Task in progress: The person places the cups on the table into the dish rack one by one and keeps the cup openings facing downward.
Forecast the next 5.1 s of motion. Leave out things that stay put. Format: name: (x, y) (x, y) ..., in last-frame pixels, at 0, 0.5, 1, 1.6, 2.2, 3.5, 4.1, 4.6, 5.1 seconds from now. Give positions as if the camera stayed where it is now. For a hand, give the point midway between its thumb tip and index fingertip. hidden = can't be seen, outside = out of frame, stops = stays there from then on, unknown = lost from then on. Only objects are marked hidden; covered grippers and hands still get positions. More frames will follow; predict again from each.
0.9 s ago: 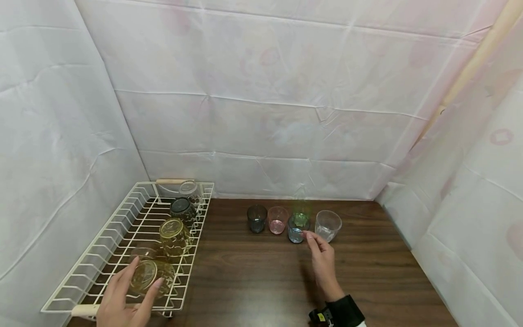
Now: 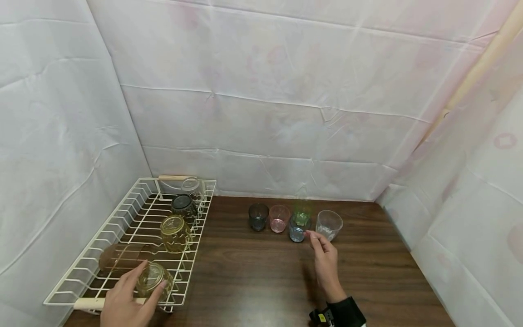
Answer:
left hand: (152, 275) (154, 279) (155, 279) (156, 279) (169, 270) (271, 275) (257, 247) (253, 245) (250, 246)
right hand: (311, 234) (311, 235) (311, 236) (310, 237) (310, 235) (297, 223) stops

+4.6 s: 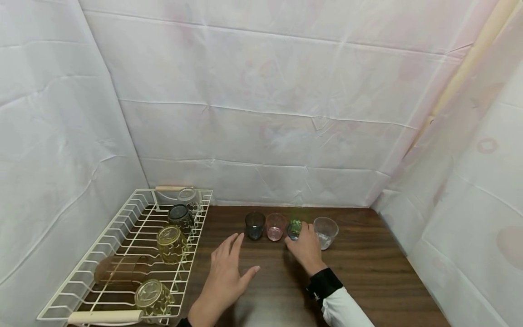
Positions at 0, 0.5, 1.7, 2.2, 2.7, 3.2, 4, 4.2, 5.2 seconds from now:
blue glass cup: (293, 233) (293, 237) (281, 234) (277, 242) (275, 241) (273, 241) (265, 240) (259, 235) (163, 197)
left hand: (249, 252) (246, 254) (264, 242) (278, 240) (275, 241) (273, 240) (264, 237) (259, 232) (161, 189)
right hand: (295, 232) (295, 233) (290, 232) (279, 237) (276, 237) (275, 235) (275, 240) (277, 240) (301, 247)

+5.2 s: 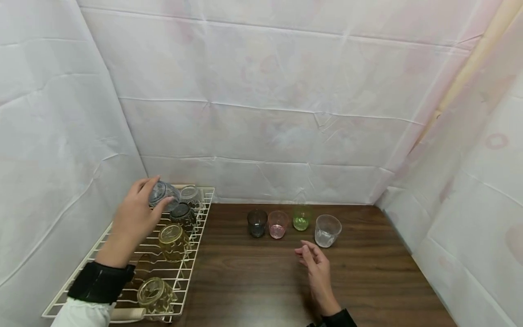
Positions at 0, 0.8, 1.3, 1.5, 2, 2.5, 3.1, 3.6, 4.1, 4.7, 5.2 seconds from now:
left hand: (162, 188) (156, 195) (156, 197) (156, 197) (157, 196) (155, 196) (157, 195) (156, 195) (155, 194) (156, 192) (172, 195)
right hand: (303, 245) (315, 248) (320, 250) (321, 250) (320, 249) (317, 249) (319, 250) (319, 249) (322, 250) (314, 250) (322, 238)

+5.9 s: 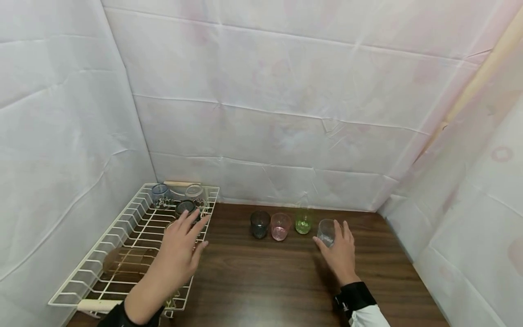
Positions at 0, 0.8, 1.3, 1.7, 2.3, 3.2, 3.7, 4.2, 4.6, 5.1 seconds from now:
large clear glass cup: (328, 233) (327, 235) (327, 237) (321, 238) (317, 245) (303, 248) (299, 246) (295, 246) (276, 237) (217, 225)
left hand: (206, 230) (212, 253) (214, 251) (217, 252) (230, 252) (289, 241) (297, 243) (292, 243) (271, 232) (210, 219)
right hand: (326, 231) (328, 233) (333, 235) (334, 237) (325, 244) (311, 246) (306, 247) (304, 249) (302, 244) (317, 244)

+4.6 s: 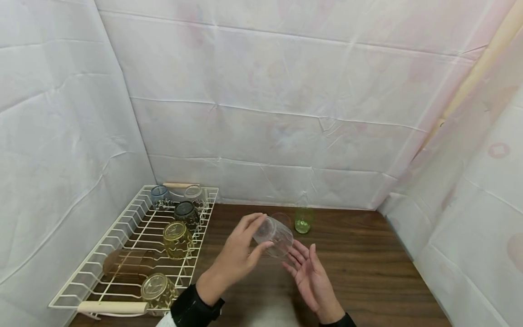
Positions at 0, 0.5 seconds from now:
large clear glass cup: (274, 236) (215, 225)
left hand: (268, 231) (208, 219)
right hand: (301, 243) (316, 243)

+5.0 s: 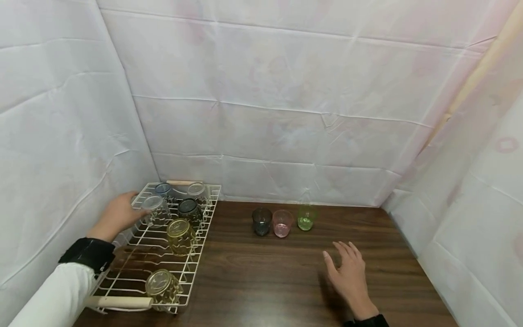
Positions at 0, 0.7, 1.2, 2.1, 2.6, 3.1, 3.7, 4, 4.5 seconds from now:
tall brown glass cup: (135, 260) (135, 260) (139, 259) (140, 256) (140, 254) (144, 251) (153, 248) (158, 249) (164, 252)
left hand: (138, 203) (126, 246) (126, 258) (131, 259) (136, 256) (143, 248) (158, 245) (163, 248) (168, 249)

